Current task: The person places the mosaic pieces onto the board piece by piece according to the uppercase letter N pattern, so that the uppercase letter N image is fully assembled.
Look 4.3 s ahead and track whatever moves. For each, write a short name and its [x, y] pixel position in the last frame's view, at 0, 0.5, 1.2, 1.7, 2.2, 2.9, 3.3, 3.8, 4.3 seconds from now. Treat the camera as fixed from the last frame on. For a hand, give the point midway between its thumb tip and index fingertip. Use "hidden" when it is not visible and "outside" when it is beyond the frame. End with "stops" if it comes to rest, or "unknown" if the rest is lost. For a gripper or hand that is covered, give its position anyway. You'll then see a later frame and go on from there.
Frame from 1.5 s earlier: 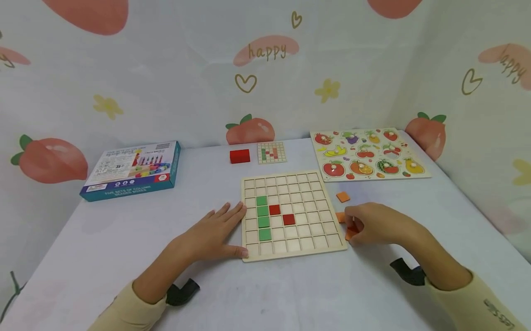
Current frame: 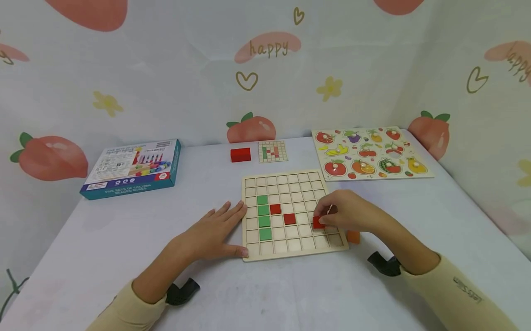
red square tile: [319, 222] [306, 230] stops
orange square tile: [353, 236] [352, 236] [351, 235] [350, 234] [350, 230] [316, 225] [307, 217] [301, 216] [302, 217]
right hand: [318, 223] [305, 231] [348, 241] [349, 240] [348, 239] [314, 228] [308, 221] [301, 217] [300, 217]

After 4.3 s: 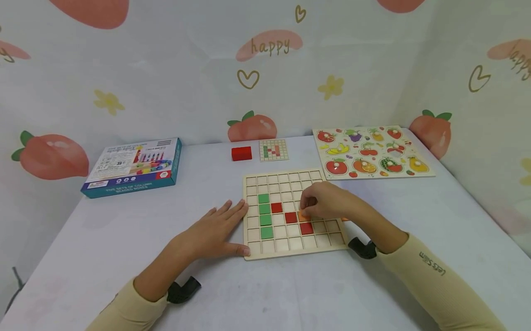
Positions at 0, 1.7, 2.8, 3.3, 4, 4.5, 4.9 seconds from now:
orange square tile: [344, 219] [344, 216] [323, 202] [305, 203] [301, 205] stops
right hand: [301, 215] [346, 217] [323, 200] [305, 202] [303, 202] [334, 190] [342, 196]

